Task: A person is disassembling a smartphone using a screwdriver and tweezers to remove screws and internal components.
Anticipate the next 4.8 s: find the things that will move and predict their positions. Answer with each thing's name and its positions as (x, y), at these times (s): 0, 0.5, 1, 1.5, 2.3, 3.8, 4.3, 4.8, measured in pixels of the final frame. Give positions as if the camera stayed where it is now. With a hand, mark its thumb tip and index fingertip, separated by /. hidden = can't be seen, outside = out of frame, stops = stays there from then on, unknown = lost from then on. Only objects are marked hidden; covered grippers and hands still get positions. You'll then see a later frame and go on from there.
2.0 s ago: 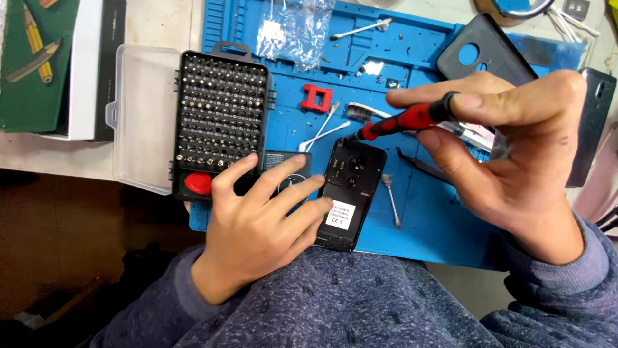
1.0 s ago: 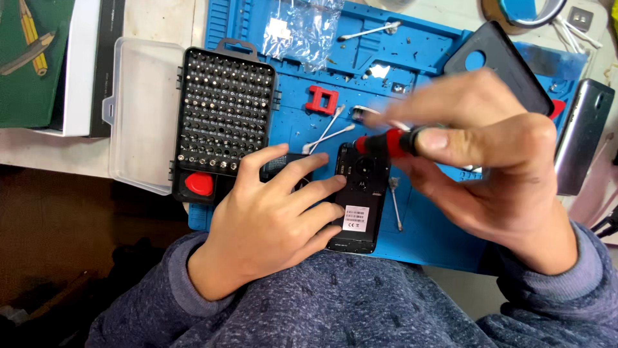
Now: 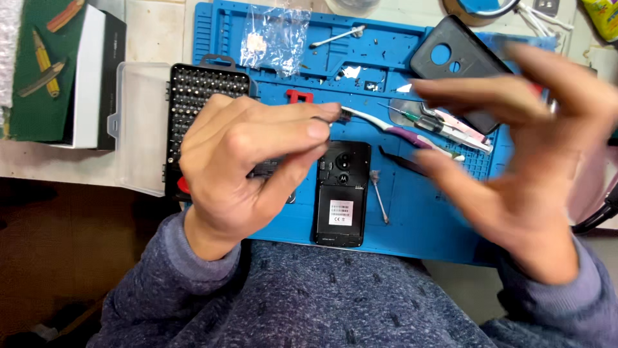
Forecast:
red and black precision screwdriver: (321, 130) (325, 140) (317, 143) (321, 130) (321, 136) (330, 127) (332, 140) (324, 133)
left hand: (323, 135)/(314, 128) (329, 164)/(307, 152) (333, 174)/(310, 163) (322, 145)/(301, 131) (328, 159)/(312, 150) (323, 143)/(321, 134) (327, 153)/(335, 152) (324, 147)/(320, 146)
right hand: (401, 164)/(490, 74) (469, 160)/(526, 127) (458, 163)/(508, 132) (453, 163)/(501, 131) stops

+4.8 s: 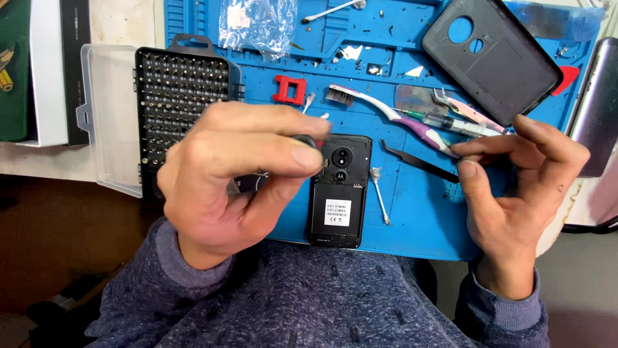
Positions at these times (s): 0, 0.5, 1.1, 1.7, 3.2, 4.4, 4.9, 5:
red and black precision screwdriver: (308, 143) (317, 151) (312, 151) (321, 155) (319, 148) (331, 158) (272, 166) (270, 178)
left hand: (308, 159)/(303, 159) (314, 164)/(314, 165) (328, 166)/(309, 161) (318, 175)/(320, 168) (311, 174)/(320, 163) (316, 175)/(329, 174) (269, 186)/(259, 181) (249, 204)/(218, 199)

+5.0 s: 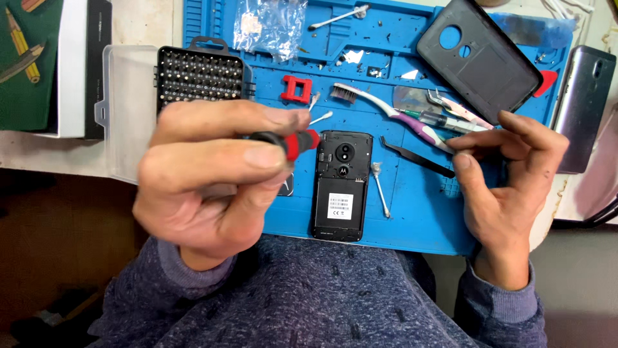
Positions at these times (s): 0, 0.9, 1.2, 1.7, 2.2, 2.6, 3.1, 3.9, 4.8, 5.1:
red and black precision screwdriver: (292, 144) (297, 124) (295, 126) (301, 128) (326, 133) (322, 123) (339, 139) (361, 187) (417, 86) (418, 88)
left hand: (273, 168)/(247, 160) (295, 134)/(271, 130) (291, 134)/(270, 131) (299, 139)/(281, 138) (328, 152)/(310, 148) (318, 140)/(316, 139) (327, 148)/(332, 150) (358, 207)/(328, 146) (300, 164)/(292, 171) (304, 163)/(295, 172)
right hand: (460, 152)/(505, 123) (458, 151)/(504, 121) (460, 152)/(503, 123) (458, 151)/(502, 121) (455, 153)/(497, 120) (454, 152)/(499, 120) (455, 158)/(501, 122) (396, 219)/(405, 177) (440, 76)/(499, 41) (437, 83)/(496, 49)

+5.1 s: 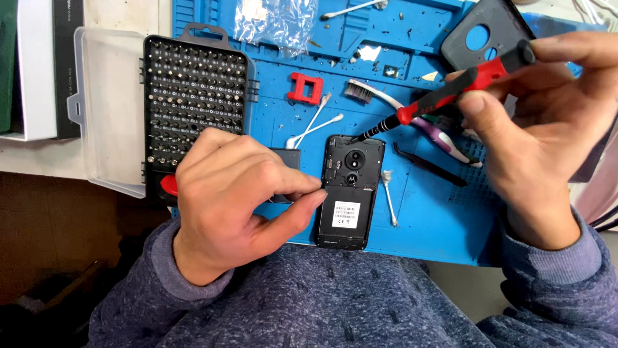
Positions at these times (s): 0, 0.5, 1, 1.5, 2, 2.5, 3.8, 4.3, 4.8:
red and black precision screwdriver: (442, 96) (415, 147) (391, 171) (401, 169) (375, 161) (403, 165) (417, 170) (462, 249) (528, 122)
left hand: (321, 184)/(309, 192) (329, 184)/(317, 190) (386, 173)/(375, 163) (386, 176)/(398, 178) (372, 178)/(372, 172) (389, 185)/(389, 176) (405, 195)/(411, 186) (445, 275)/(477, 279) (379, 172)/(378, 165)
right hand: (464, 91)/(538, 60) (435, 162)/(475, 132) (450, 205)/(405, 186) (556, 165)/(559, 123) (518, 165)/(577, 134) (512, 164)/(567, 131) (531, 168)/(589, 142) (460, 271)/(559, 256) (532, 133)/outside

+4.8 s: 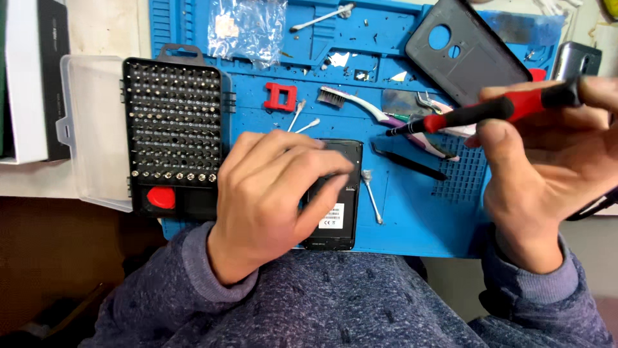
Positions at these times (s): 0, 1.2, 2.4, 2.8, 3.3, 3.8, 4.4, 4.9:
red and black precision screwdriver: (483, 113) (465, 117) (464, 145) (454, 169) (453, 173) (420, 212) (406, 211) (393, 221)
left hand: (348, 171)/(346, 164) (341, 164)/(337, 170) (282, 138)/(282, 139) (283, 136)/(284, 141) (284, 137)/(285, 141) (284, 138)/(286, 143) (283, 140)/(284, 145) (287, 139)/(287, 144)
right hand: (489, 124)/(574, 92) (475, 122)/(548, 95) (485, 153)/(542, 127) (464, 179)/(536, 155) (462, 184)/(529, 163) (445, 242)/(471, 243) (408, 234)/(391, 188) (442, 248)/(449, 258)

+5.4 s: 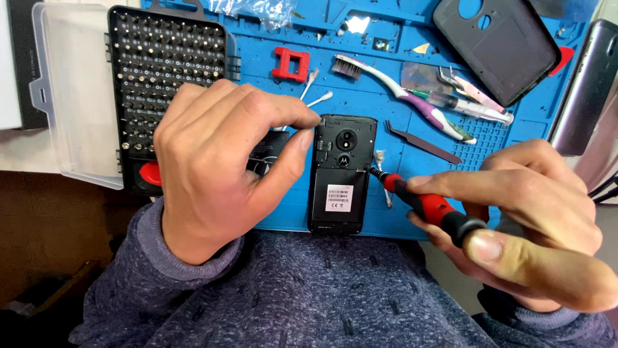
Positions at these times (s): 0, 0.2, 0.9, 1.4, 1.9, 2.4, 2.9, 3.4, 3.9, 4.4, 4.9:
red and black precision screwdriver: (425, 203) (424, 201) (495, 161) (465, 165) (442, 172) (448, 182) (488, 165) (472, 166) (377, 171) (303, 152) (208, 112)
left hand: (303, 117)/(302, 122) (304, 116)/(302, 121) (304, 118)/(307, 124) (308, 116)/(311, 125) (309, 117)/(313, 126) (310, 118)/(312, 127) (312, 119)/(313, 127) (378, 264)/(343, 243) (394, 238)/(392, 204) (327, 194)/(295, 204) (243, 146)/(204, 152)
right hand: (423, 210)/(487, 246) (425, 209)/(441, 206) (507, 188)/(491, 149) (470, 166)/(487, 152) (451, 190)/(532, 170) (459, 193)/(536, 171) (497, 191)/(565, 171) (548, 189)/(555, 186) (408, 219)/(453, 227) (435, 159)/(449, 146) (421, 150)/(441, 142)

